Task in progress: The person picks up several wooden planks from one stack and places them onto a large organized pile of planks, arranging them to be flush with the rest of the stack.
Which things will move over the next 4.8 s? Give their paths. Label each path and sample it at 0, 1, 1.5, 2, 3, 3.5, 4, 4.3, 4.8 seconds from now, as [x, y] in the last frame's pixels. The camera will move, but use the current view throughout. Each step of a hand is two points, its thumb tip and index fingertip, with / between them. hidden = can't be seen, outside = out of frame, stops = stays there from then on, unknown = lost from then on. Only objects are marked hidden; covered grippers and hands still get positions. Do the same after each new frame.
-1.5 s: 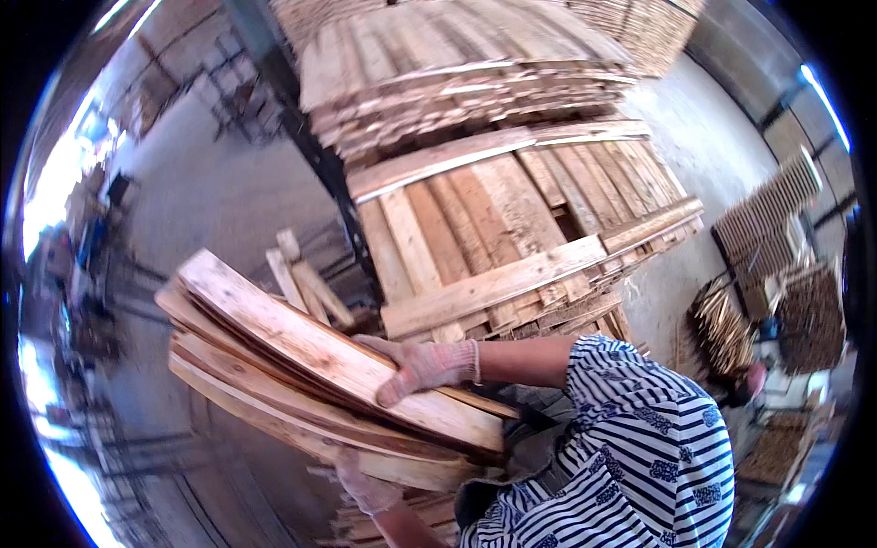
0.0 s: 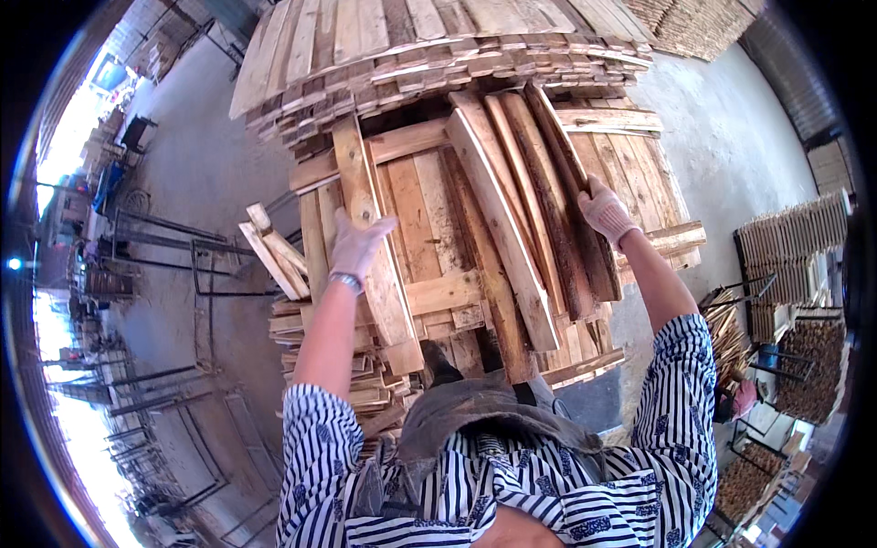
yellowish knotty plank: [377, 247] [322, 266] [314, 262] [309, 265] [314, 260] [312, 263] [302, 264] [298, 259] [291, 239]
bark-edged pale plank: hidden [356, 259] [320, 257] [292, 251] stops
wide pale knotty plank: [504, 233] [504, 233] [504, 233] [504, 190] [473, 200] [376, 239] [364, 247] [351, 243] [346, 244]
bundle of mixed wooden planks: [548, 205] [441, 208] [441, 208] [441, 208] [441, 208] [441, 208] [441, 208] [441, 208] [510, 196]
left hand: [376, 227]/[346, 221] [334, 254]/[312, 249] [324, 245]/[308, 236] [319, 243]/[306, 237] [326, 249]/[312, 244] [329, 244]/[316, 244] [316, 255]/[310, 252] [310, 240]/[299, 238] [336, 250]/[301, 240]
right hand: [567, 194]/[574, 185] [367, 254]/[398, 227] [348, 242]/[375, 211] [507, 203]/[531, 159] [468, 212]/[476, 187] [373, 234]/[378, 204] [349, 230]/[384, 205] [339, 222]/[374, 201] [488, 231]/[530, 186]

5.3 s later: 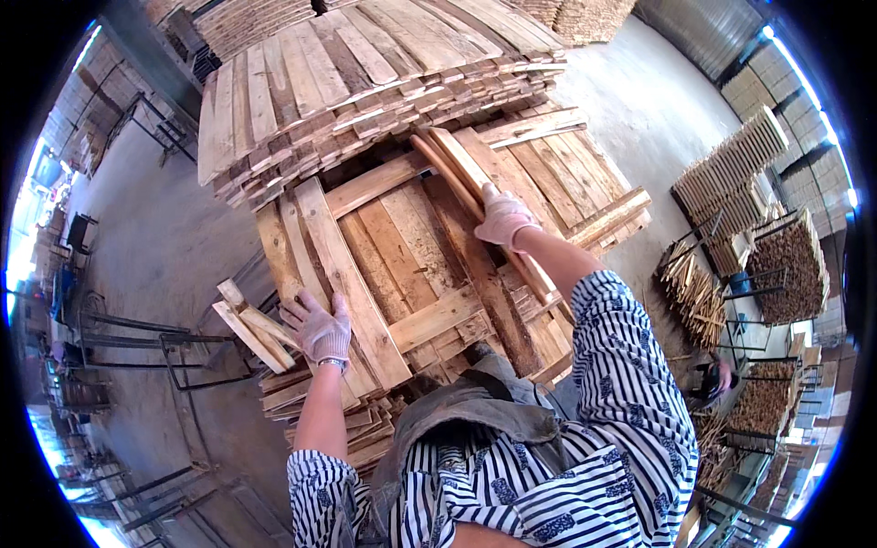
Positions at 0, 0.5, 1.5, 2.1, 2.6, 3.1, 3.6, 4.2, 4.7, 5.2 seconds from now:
smooth pinkish plank: [493, 205] [495, 212] [490, 199] [443, 231] [376, 273] [376, 273] [376, 273] [376, 273] [376, 273] [372, 279]
tan plank with bark underside: [480, 271] [480, 271] [480, 271] [474, 254] [469, 241] [488, 275] [404, 258] [399, 260] [399, 260] [395, 266]
narrow pale plank: [510, 192] [510, 192] [510, 192] [510, 192] [510, 192] [510, 192] [510, 192] [467, 212] [428, 246] [417, 249]
left hand: [337, 296]/[297, 292] [340, 296]/[300, 292] [338, 295]/[300, 291] [335, 299]/[297, 294] [337, 297]/[299, 293] [338, 298]/[298, 294] [338, 296]/[299, 292] [334, 301]/[298, 297] [339, 296]/[302, 292] [442, 369]/[400, 350]
right hand: [487, 226]/[493, 187] [487, 223]/[488, 191] [478, 210]/[491, 184] [426, 235]/[431, 196] [442, 220]/[455, 183] [469, 278]/[478, 232] [385, 244]/[396, 219] [472, 215]/[476, 194] [403, 236]/[417, 215] [463, 356]/[429, 334]

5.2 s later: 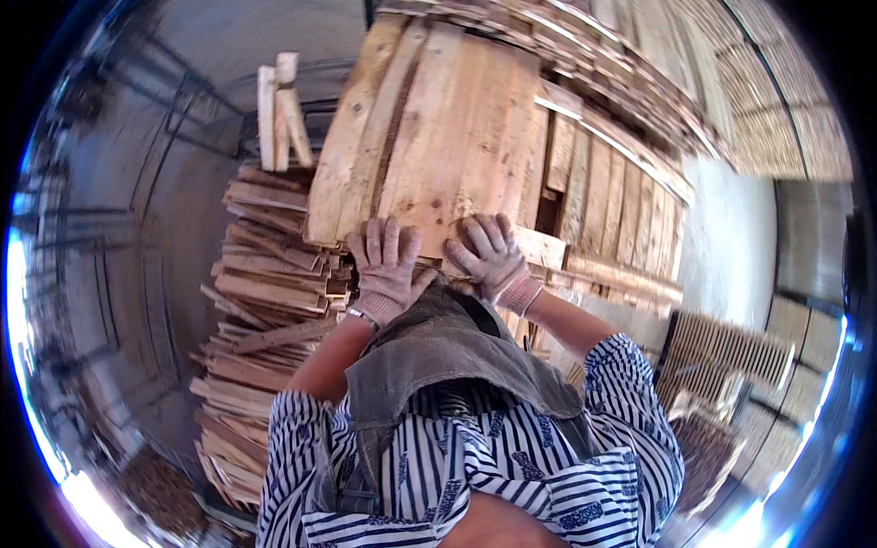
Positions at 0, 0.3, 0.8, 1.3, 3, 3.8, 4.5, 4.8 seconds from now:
tan plank with bark underside: [482, 155] [491, 147] [508, 140] stops
bundle of rough wooden planks: hidden hidden [266, 286] [266, 286] [307, 284] [293, 294] [232, 279] [192, 200]
reddish bark-edged plank: hidden hidden hidden hidden hidden [314, 276] [215, 254] [133, 212]
left hand: [434, 274]/[417, 228] [437, 271]/[420, 225] [340, 320]/[339, 311] [301, 313]/[309, 315] [345, 303]/[343, 304] [310, 334]/[318, 331] [254, 348]/[260, 336] [220, 312]/[222, 288]
right hand: [463, 279]/[455, 236] [453, 271]/[450, 225] [403, 306]/[415, 302] [324, 262]/[335, 278] [394, 259]/[384, 268] [320, 277]/[325, 279] [244, 296]/[256, 242] [227, 305]/[235, 169]

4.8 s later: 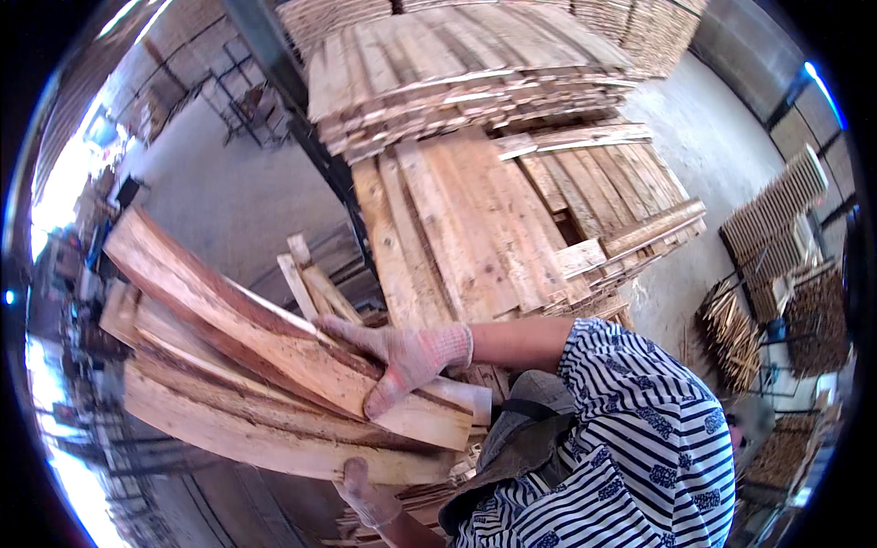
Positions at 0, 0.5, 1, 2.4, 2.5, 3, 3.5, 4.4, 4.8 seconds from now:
bundle of rough wooden planks: [288, 370] [356, 186] [402, 222] [428, 272] [430, 275] [430, 275] [435, 267] [452, 262] [417, 286]
reddish bark-edged plank: [274, 336] [429, 94] [444, 175] [554, 199] [549, 209] [538, 187] stops
light brown plank: hidden hidden hidden hidden hidden [459, 247] [460, 246] [494, 232] [524, 234]
dark bark-covered plank: hidden hidden hidden hidden hidden [429, 273] [433, 268] [475, 252] [504, 245]
left hand: [352, 462]/[343, 445] [390, 292]/[348, 270] [385, 241]/[355, 238] [403, 261]/[371, 268] [410, 263]/[377, 267] [399, 259]/[387, 261] [398, 252]/[392, 253] [407, 254]/[385, 259] [398, 257]/[384, 262]
right hand: [371, 419]/[321, 322] [482, 267]/[446, 148] [449, 246]/[437, 183] [523, 202]/[538, 176] [523, 206]/[542, 185] [409, 252]/[440, 213] [435, 246]/[458, 195] [457, 237]/[479, 204] [494, 252]/[503, 200]

